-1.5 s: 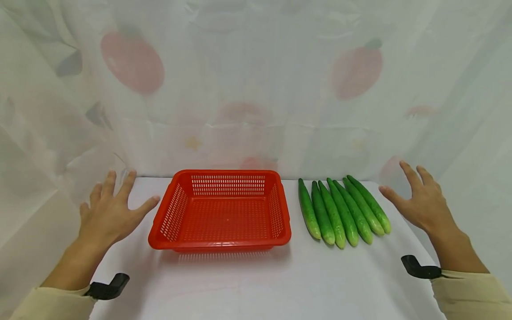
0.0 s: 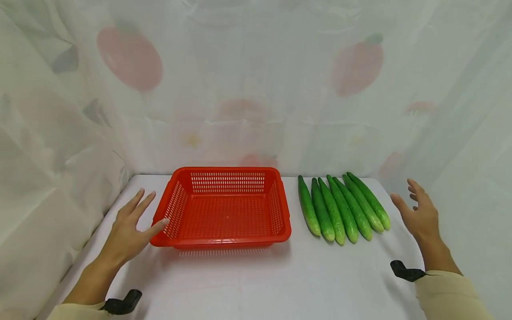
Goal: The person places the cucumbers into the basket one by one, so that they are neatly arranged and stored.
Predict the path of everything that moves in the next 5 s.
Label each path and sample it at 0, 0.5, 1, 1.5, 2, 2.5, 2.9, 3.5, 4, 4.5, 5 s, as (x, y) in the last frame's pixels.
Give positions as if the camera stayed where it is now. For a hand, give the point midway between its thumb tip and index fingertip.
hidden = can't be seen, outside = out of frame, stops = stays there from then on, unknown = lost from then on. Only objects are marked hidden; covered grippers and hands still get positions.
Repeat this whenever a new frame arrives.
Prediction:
green cucumber: (370, 199) (370, 199) (370, 199) (370, 199) (370, 199) (370, 199) (368, 196) (376, 196) (381, 186) (364, 173) (334, 166)
left hand: (152, 207) (158, 214) (162, 221) (164, 227) (163, 228) (163, 228) (163, 228) (164, 229) stops
right hand: (399, 188) (396, 192) (393, 194) (391, 196) (387, 197) (383, 202) (379, 205) (389, 209) (395, 200) (385, 189) (359, 181)

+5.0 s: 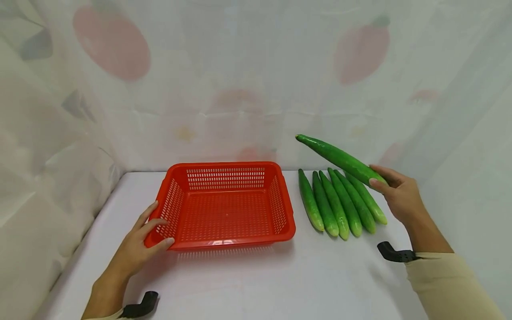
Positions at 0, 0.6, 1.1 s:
green cucumber: (342, 160) (320, 159) (288, 159)
right hand: (366, 175) (346, 171) (315, 166)

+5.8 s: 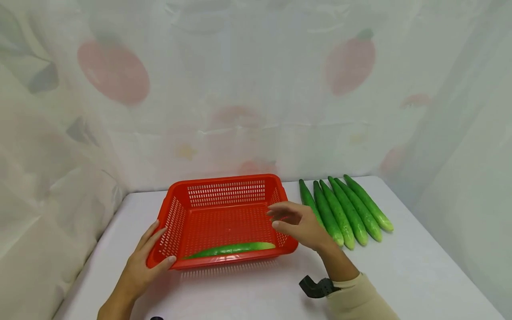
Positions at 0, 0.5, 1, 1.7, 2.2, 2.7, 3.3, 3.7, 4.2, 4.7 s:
right hand: (267, 218) (292, 212) (310, 206) (348, 192) (369, 189) (379, 192) (385, 200) (382, 206) (377, 212) (376, 212)

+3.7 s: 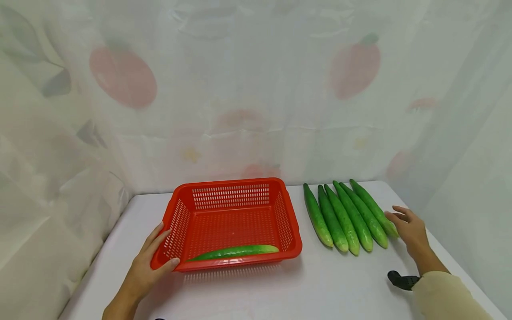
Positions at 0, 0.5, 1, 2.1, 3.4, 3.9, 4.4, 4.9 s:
green cucumber: (374, 207) (374, 207) (373, 206) (384, 203) (373, 194) (362, 192) (351, 193) (338, 196)
right hand: (388, 211) (383, 217) (382, 217) (396, 215) (389, 205) (380, 203) (371, 204) (359, 206)

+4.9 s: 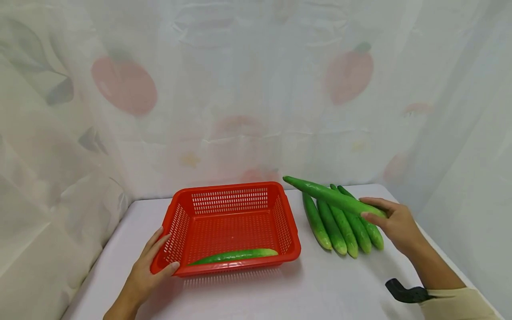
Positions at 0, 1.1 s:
green cucumber: (335, 198) (295, 205)
right hand: (356, 208) (318, 210)

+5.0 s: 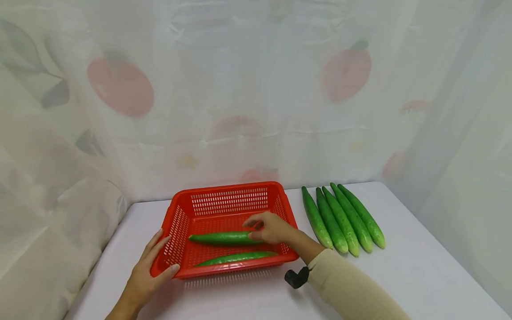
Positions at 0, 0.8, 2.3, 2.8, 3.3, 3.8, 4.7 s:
right hand: (239, 233) (258, 222) (350, 200) (371, 199) (379, 204) (377, 216) (371, 225)

